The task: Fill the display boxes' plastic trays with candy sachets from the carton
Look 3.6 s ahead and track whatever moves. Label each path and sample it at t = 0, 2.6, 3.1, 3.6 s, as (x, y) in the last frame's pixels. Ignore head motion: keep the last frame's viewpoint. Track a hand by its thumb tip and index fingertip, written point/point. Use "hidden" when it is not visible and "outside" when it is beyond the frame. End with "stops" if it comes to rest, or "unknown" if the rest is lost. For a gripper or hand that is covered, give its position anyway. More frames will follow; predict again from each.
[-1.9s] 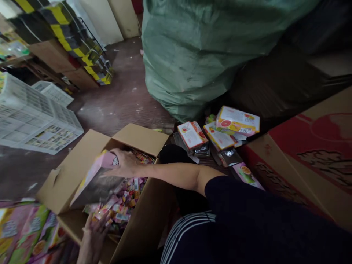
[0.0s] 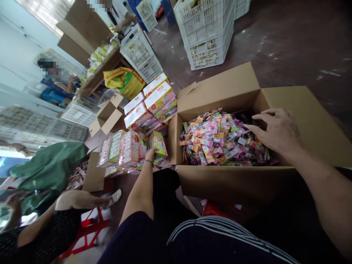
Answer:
green guava candy display box: (158, 147) hidden (218, 132) (203, 112)

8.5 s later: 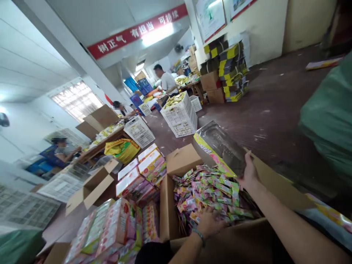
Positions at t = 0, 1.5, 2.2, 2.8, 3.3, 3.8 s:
left hand: (230, 225)/(223, 213) (236, 253)/(223, 224) (236, 253)/(223, 224) (237, 253)/(222, 228) (238, 254)/(222, 228) (220, 235)/(212, 216)

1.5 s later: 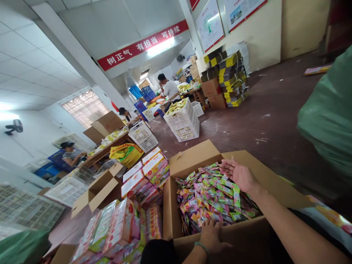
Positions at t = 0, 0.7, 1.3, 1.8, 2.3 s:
left hand: (236, 249)/(224, 223) (236, 248)/(224, 223) (237, 249)/(223, 228) (238, 249)/(223, 228) (221, 231)/(213, 214)
right hand: (230, 160)/(223, 161) (224, 162)/(221, 165) (221, 165)/(218, 167) (220, 164)/(218, 167) (224, 171)/(221, 171)

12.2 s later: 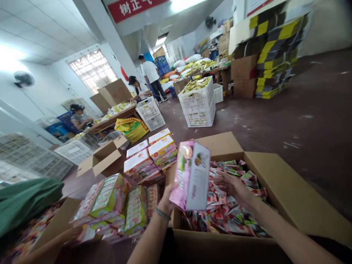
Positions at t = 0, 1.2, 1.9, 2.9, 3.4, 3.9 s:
purple passion fruit candy display box: hidden (210, 184) (208, 177) (200, 173) (204, 183) (209, 181)
right hand: (223, 172)/(216, 174) (221, 167)/(229, 172) (226, 164)/(226, 166) (219, 170)/(217, 171) (223, 168)/(220, 167) unknown

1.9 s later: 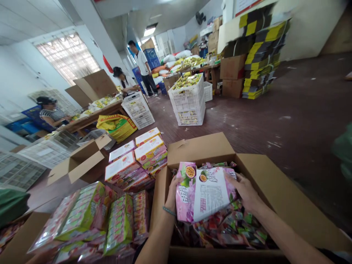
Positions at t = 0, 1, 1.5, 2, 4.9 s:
purple passion fruit candy display box: (203, 192) (194, 187) (200, 199) (204, 195) (212, 163)
left hand: (185, 180)/(186, 173) (173, 173)/(178, 170) (171, 169)/(180, 168) (171, 173)/(182, 173) (172, 169)/(178, 167)
right hand: (224, 175)/(222, 175) (216, 183)/(213, 182) (221, 180)/(216, 177) unknown

